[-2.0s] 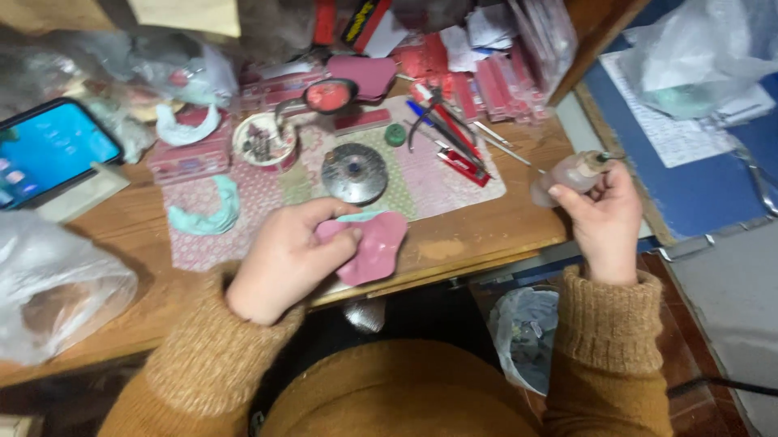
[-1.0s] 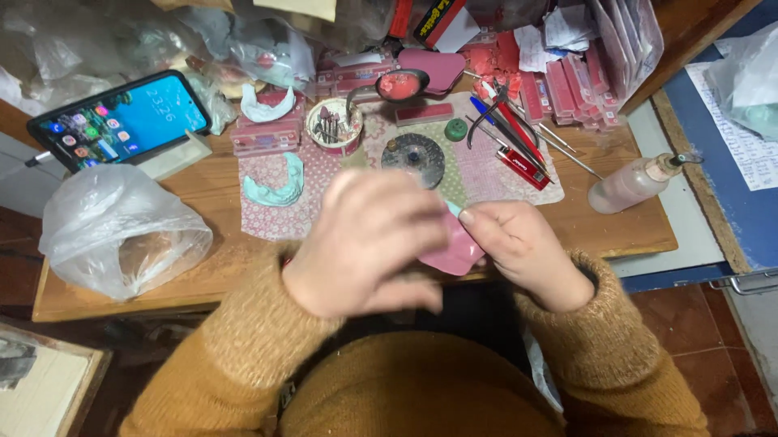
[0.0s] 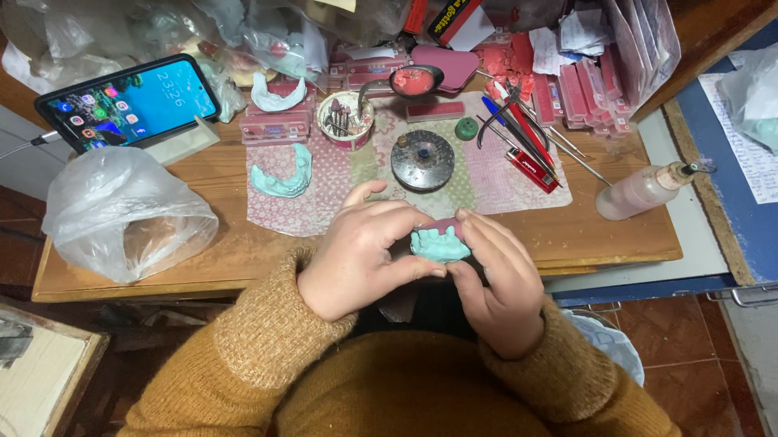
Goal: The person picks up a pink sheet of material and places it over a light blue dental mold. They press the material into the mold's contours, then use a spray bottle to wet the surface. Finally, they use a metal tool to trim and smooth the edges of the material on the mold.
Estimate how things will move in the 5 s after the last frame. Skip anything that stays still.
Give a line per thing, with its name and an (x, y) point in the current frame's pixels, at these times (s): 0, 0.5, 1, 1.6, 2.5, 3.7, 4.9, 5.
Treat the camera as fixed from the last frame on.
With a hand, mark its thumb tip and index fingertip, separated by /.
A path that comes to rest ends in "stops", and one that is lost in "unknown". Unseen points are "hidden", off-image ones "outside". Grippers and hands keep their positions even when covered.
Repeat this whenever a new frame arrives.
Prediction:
pink wax sheet: (442, 227) (444, 225) (458, 248) (455, 263) (466, 218) (433, 186) (442, 190) (439, 189)
light blue dental mold: (439, 245) (435, 241) (464, 224) (459, 237) (487, 212) (424, 194) stops
translucent squeeze bottle torch: (641, 192) (641, 192) (641, 192) (641, 192) (641, 192) (476, 227) (492, 199) (496, 200)
left hand: (439, 274)/(431, 231) (441, 266)/(431, 224) (441, 269)/(452, 254) (432, 276)/(448, 274) (450, 258)/(459, 209) (419, 207)/(420, 166) (428, 219)/(424, 171) (427, 218)/(423, 170)
right hand: (450, 259)/(464, 224) (453, 246)/(466, 226) (473, 265)/(468, 249) (484, 273)/(477, 268) (475, 232)/(468, 188) (447, 247)/(485, 204) (462, 212)/(500, 176) (469, 212)/(505, 177)

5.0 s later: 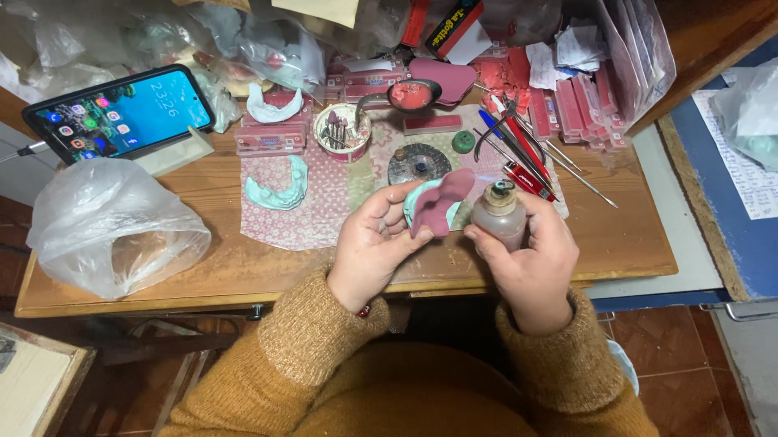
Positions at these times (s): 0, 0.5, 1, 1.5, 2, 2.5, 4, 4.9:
pink wax sheet: (440, 203) (433, 201) (440, 204) (438, 218) (454, 239) (452, 286) (444, 262) (441, 262)
light blue dental mold: (424, 204) (428, 208) (424, 205) (451, 241) (444, 261) (450, 273) (427, 269) (423, 266)
translucent squeeze bottle torch: (498, 216) (489, 229) (489, 216) (623, 218) (641, 215) stops
left hand: (428, 232)/(424, 184) (422, 229)/(419, 181) (428, 233)/(424, 186) (426, 229)/(434, 192) (447, 238)/(443, 212) (455, 286)/(455, 252) (442, 271)/(421, 247) (441, 275)/(418, 246)
right hand: (470, 227)/(506, 192) (463, 241)/(494, 211) (462, 229)/(496, 195) (589, 223)/(624, 208) (489, 259)/(508, 210) (474, 299)/(473, 272) (469, 264)/(466, 254) (475, 265)/(489, 231)

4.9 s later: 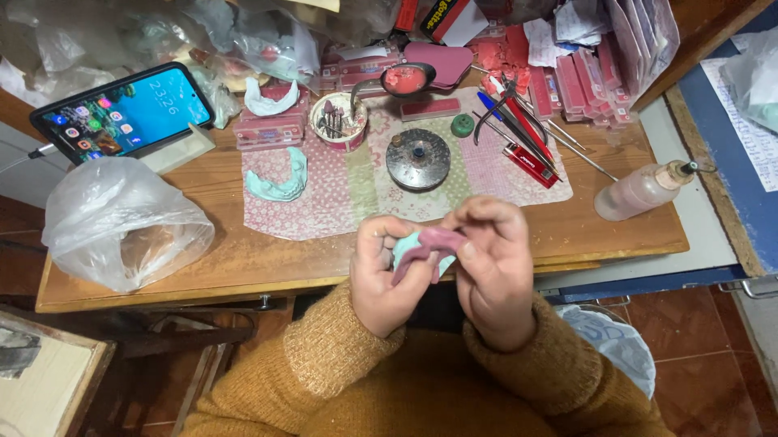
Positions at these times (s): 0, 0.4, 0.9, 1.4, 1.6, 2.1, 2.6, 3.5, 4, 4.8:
pink wax sheet: (430, 245) (423, 241) (422, 233) (430, 261) (434, 271) (415, 241) (414, 223) (403, 209) (400, 208) (398, 200)
light blue dental mold: (413, 250) (411, 249) (407, 241) (424, 240) (428, 247) (431, 233) (381, 211) (376, 182) (374, 185) (369, 181)
translucent squeeze bottle torch: (639, 191) (639, 191) (639, 191) (639, 191) (639, 191) (639, 191) (639, 191) (454, 253) (461, 243) (448, 256)
left hand: (433, 258)/(408, 231) (427, 249)/(401, 219) (421, 243)/(398, 204) (406, 240)/(413, 214) (403, 246)/(416, 226) (422, 247)/(420, 211) (404, 219)/(413, 200) (389, 190)/(394, 158) (386, 188)/(389, 156) (378, 182)/(382, 154)
right hand: (463, 246)/(477, 211) (463, 240)/(454, 226) (438, 238)/(449, 216) (442, 252)/(459, 233) (439, 262)/(463, 242) (445, 253)/(466, 230) (640, 232)/(696, 244) (431, 277)/(454, 221) (434, 260)/(460, 216) (426, 272)/(445, 231)

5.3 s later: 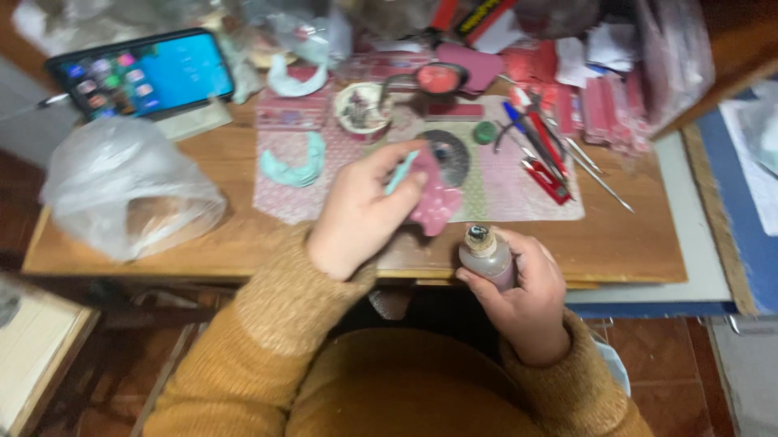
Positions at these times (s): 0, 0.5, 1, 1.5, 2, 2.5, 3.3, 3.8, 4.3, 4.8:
pink wax sheet: (430, 197) (411, 199) (402, 187) (406, 193) (410, 203) (404, 203) (399, 203) (390, 199) (390, 200) (412, 208)
light blue dental mold: (402, 172) (386, 186) (381, 177) (380, 185) (383, 191) (376, 192) (369, 192) (373, 196) (374, 193) (397, 190)
translucent squeeze bottle torch: (486, 257) (671, 220) (673, 206) stops
metal wax knife: hidden hidden hidden hidden hidden (564, 130) (581, 145) (567, 195) (538, 214) (510, 255)
left hand: (420, 180)/(423, 147) (413, 196)/(413, 174) (404, 182)/(401, 159) (405, 188)/(402, 165) (409, 198)/(408, 175) (403, 197)/(403, 177) (400, 195)/(397, 175) (393, 190)/(397, 169) (393, 191)/(402, 181) (416, 201)/(407, 173)
right hand: (460, 269)/(493, 232) (651, 224)/(690, 207) (625, 207)/(639, 199) (552, 117)/(550, 116) (524, 126)/(548, 120) (580, 124)/(585, 115) (604, 128)/(579, 147) (519, 192)/(504, 186) (500, 203)/(502, 194) (468, 239)/(485, 230)

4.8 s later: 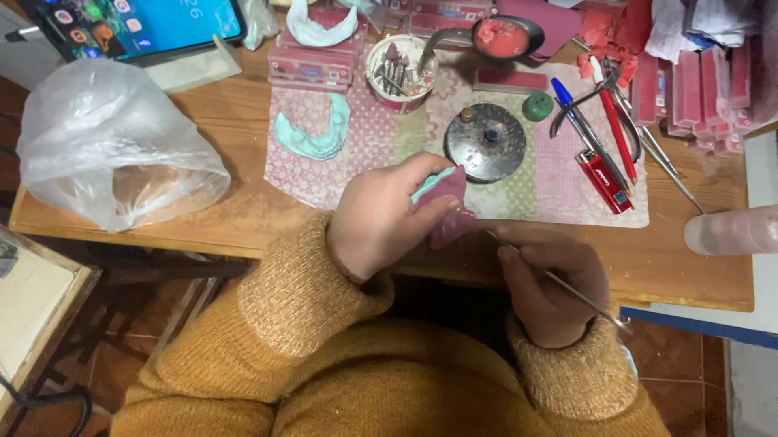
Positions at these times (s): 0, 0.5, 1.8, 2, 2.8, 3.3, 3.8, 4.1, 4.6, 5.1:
pink wax sheet: (447, 209) (445, 208) (441, 214) (439, 199) (425, 195) (446, 205) (442, 204) (441, 205) (417, 182) (410, 174)
light blue dental mold: (433, 185) (432, 182) (431, 186) (425, 173) (400, 170) (432, 179) (432, 178) (431, 178) (392, 156) (419, 189)
metal wax knife: (558, 280) (521, 270) (531, 265) (571, 256) (565, 281) (516, 286) (511, 275) (513, 274) (532, 272) (672, 318)
left hand: (454, 200)/(448, 166) (451, 198)/(444, 163) (445, 199)/(446, 169) (444, 194)/(440, 162) (426, 179)/(435, 145) (449, 191)/(450, 149) (447, 189)/(448, 150) (446, 191)/(446, 156) (425, 173)/(428, 142) (414, 163)/(426, 125)
right hand: (508, 251)/(532, 247) (477, 247)/(492, 244) (485, 247)/(503, 251) (520, 231)/(535, 238) (520, 245)/(546, 247) (475, 254)/(490, 251) (472, 247)/(487, 246) (473, 245)/(484, 246) (484, 249)/(494, 253) (649, 266)/(652, 254)

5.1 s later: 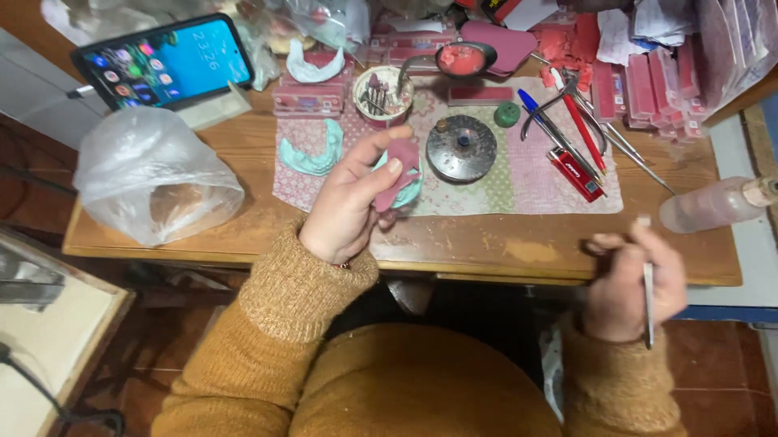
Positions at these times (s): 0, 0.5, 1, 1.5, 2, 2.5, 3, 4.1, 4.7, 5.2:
pink wax sheet: (396, 174) (400, 173) (418, 192) (417, 188) (416, 187) (363, 177) (326, 194) (387, 199) (419, 183) (419, 183)
light blue dental mold: (405, 186) (412, 185) (407, 180) (381, 190) (377, 183) (385, 173) (346, 179) (407, 205) (389, 181) (390, 184)
translucent squeeze bottle torch: (715, 205) (712, 214) (553, 235) (489, 233) (525, 225) (692, 202) (679, 199) stops
metal wax knife: (648, 289) (719, 261) (586, 275) (526, 265) (559, 260) (703, 241) (365, 314) (618, 342) (523, 243) (504, 242)
left hand: (398, 162)/(407, 132) (402, 173)/(414, 146) (412, 194)/(413, 147) (407, 185)/(407, 147) (412, 182)/(415, 148) (367, 157)/(384, 137) (326, 167)/(345, 142) (393, 185)/(419, 163) (422, 181)/(407, 147) (420, 182)/(403, 148)
right hand: (623, 243)/(624, 232) (686, 227)/(736, 234) (524, 260)/(584, 254) (467, 250)/(519, 251) (501, 243)/(555, 247) (658, 222)/(713, 238) (338, 317)/(339, 251) (611, 300)/(589, 260) (491, 220)/(496, 204) (478, 226)/(489, 215)

